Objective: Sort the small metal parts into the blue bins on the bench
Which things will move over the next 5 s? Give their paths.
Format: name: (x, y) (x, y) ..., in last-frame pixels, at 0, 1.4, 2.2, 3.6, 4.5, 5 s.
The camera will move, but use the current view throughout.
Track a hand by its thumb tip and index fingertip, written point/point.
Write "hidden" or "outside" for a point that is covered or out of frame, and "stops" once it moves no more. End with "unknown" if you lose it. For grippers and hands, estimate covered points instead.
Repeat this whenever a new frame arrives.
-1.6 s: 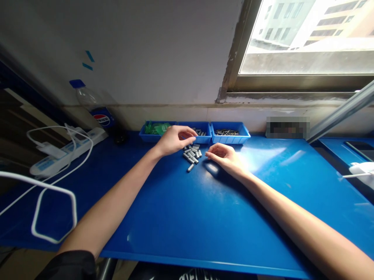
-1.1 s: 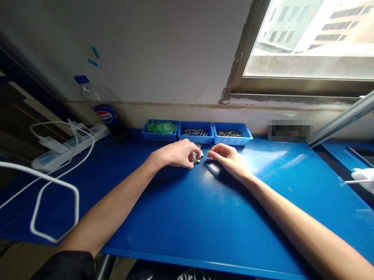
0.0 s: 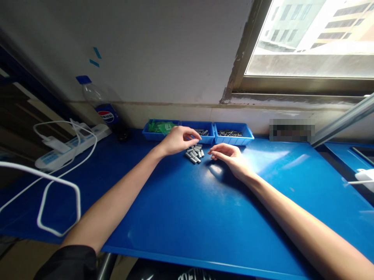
left hand: (200, 143)/(201, 141) (204, 146)/(202, 144) (190, 164)/(194, 164) (205, 143)/(203, 140) (201, 163)/(202, 163) (209, 152)/(203, 148)

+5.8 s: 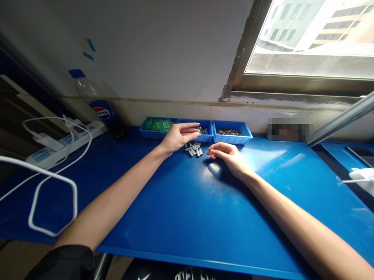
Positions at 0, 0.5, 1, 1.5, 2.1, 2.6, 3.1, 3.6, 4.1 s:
small silver metal sleeve: hidden hidden hidden hidden hidden (190, 147) (203, 144) (200, 140) hidden
left hand: (204, 135)/(200, 126) (182, 153)/(187, 156) (193, 148)/(199, 146) (203, 151)/(203, 148) (187, 148)/(192, 148) (186, 152)/(195, 150) (206, 150)/(206, 144) (205, 141)/(202, 137) (190, 151)/(193, 149)

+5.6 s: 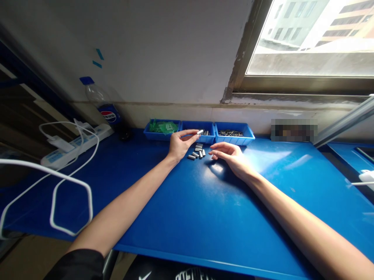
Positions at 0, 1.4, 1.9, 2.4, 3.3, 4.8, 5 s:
small silver metal sleeve: (192, 157) (202, 148) (199, 131) hidden hidden hidden hidden
small silver metal sleeve: (195, 154) (195, 154) (195, 154) (196, 153) (200, 146) hidden hidden
small silver metal sleeve: hidden hidden hidden hidden (200, 155) (197, 145) (198, 142)
left hand: (202, 136)/(199, 132) (201, 150)/(200, 145) (196, 144)/(195, 131) (196, 157)/(202, 154) (199, 148)/(198, 144) (198, 143)/(195, 144) (197, 142)/(197, 140)

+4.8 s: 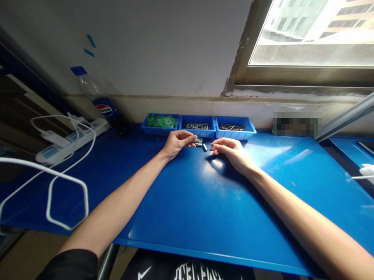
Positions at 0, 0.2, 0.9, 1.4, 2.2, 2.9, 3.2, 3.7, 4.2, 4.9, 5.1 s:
small silver metal sleeve: (205, 147) (205, 147) (205, 147) (207, 146) (198, 126) hidden hidden hidden hidden hidden hidden
small silver metal sleeve: (199, 145) (199, 145) (199, 145) (199, 145) (199, 145) (199, 144) (197, 144) (195, 144) (194, 125) hidden hidden
left hand: (198, 138)/(195, 139) (197, 137)/(196, 134) (202, 149)/(209, 143) (205, 146)/(209, 145) (198, 135)/(198, 125) (199, 147)/(203, 144) (203, 148)/(208, 147) (201, 136)/(200, 137) (198, 135)/(197, 131) (207, 149)/(204, 148) (207, 145)/(204, 141)

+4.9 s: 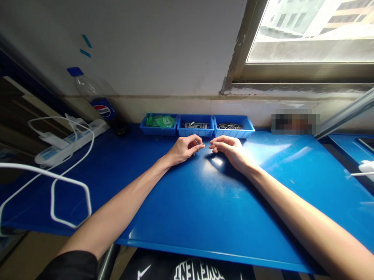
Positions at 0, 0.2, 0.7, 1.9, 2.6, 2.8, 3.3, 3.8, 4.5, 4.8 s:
small silver metal sleeve: hidden hidden hidden hidden hidden hidden (200, 141) (195, 145) (193, 126) (192, 116)
left hand: (206, 148)/(202, 147) (205, 144)/(202, 140) (195, 141)/(199, 139) (201, 140)/(200, 141) (197, 143)/(204, 140) (196, 144)/(202, 142) (202, 141)/(205, 139) (202, 135)/(197, 148) (195, 117)/(193, 113) (202, 128)/(202, 121)

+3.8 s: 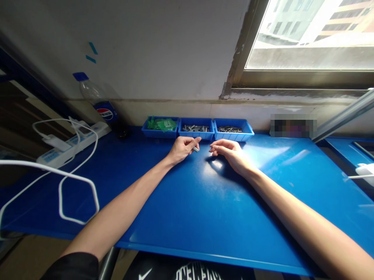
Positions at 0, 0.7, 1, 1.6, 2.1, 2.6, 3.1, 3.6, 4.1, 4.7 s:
small silver metal sleeve: (196, 148) (194, 129) (193, 120) hidden hidden hidden hidden hidden hidden hidden
left hand: (203, 138)/(198, 150) (196, 120)/(194, 117) (203, 131)/(203, 124) (196, 152)/(196, 153) (189, 143)/(194, 139) (182, 138)/(183, 142) (182, 137)/(184, 140) (196, 139)/(204, 132) (202, 147)/(208, 141) (161, 134)/(166, 130)
right hand: (213, 148)/(211, 147) (213, 147)/(211, 147) (213, 148)/(211, 148) (212, 148)/(211, 148) (211, 147)/(211, 150) (214, 146)/(213, 134) (219, 145)/(217, 135) (231, 141)/(230, 139) (229, 138)/(229, 132) (193, 137)/(187, 131)

